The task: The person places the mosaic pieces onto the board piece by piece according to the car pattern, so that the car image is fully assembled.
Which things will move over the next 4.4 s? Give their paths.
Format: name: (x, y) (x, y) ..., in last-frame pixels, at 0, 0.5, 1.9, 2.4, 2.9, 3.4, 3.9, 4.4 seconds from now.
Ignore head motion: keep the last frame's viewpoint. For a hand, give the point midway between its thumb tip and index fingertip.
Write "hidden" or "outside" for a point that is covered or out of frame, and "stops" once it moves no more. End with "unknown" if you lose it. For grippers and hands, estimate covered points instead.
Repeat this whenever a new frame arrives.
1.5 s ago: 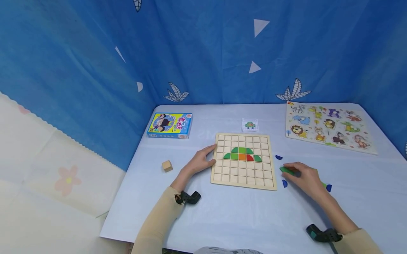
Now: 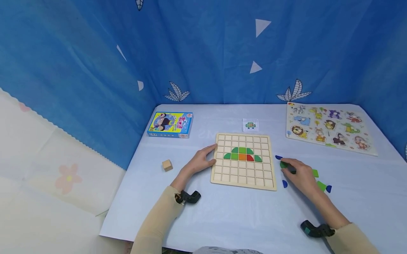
dark green quarter-circle tile: (284, 165) (256, 160) (227, 162) stops
light green square tile: (315, 173) (315, 173) (315, 173) (315, 173) (315, 173) (313, 172) (307, 168) (244, 160)
right hand: (284, 167) (256, 161) (244, 159) (307, 168) (302, 172) (319, 175) (310, 169) (246, 160)

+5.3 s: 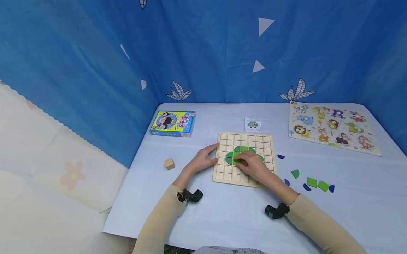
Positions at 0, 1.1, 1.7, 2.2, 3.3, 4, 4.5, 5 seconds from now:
light green square tile: (312, 182) (313, 183) (254, 164) (244, 163) stops
light green square tile: (324, 186) (324, 186) (324, 186) (324, 186) (324, 186) (313, 175) (256, 165) (252, 164)
right hand: (235, 163) (317, 186) (257, 166) (245, 165) (316, 175) (312, 177) (255, 166) (252, 164)

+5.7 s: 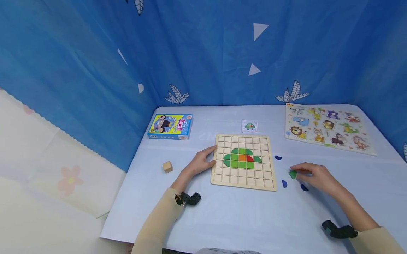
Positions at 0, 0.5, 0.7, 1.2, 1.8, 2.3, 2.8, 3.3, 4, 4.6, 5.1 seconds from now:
dark green quarter-circle tile: (293, 174) (291, 173) (277, 168) (259, 166) stops
blue semicircle tile: (332, 191) (332, 191) (332, 191) (332, 191) (332, 191) (333, 190) (333, 189) (319, 183) (316, 182) (273, 166) (235, 172)
right hand: (294, 174) (289, 174) (274, 169) (258, 167) (292, 165) (326, 186) (332, 191) (319, 180) (320, 186) (275, 168) (235, 174)

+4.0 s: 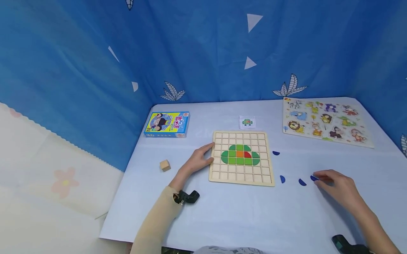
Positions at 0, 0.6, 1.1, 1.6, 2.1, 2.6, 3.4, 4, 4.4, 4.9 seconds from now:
blue semicircle tile: (314, 178) (270, 162) (232, 169) stops
blue semicircle tile: (276, 153) (276, 153) (276, 153) (276, 153) (276, 153) (276, 154) (232, 166) stops
right hand: (318, 181) (272, 165) (232, 171) (268, 151) (276, 152) (276, 155) (231, 167) (237, 166) (288, 177) (284, 180)

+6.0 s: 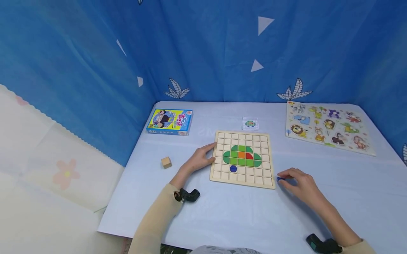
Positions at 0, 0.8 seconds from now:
blue semicircle tile: (280, 179) (250, 171)
right hand: (279, 181) (248, 174)

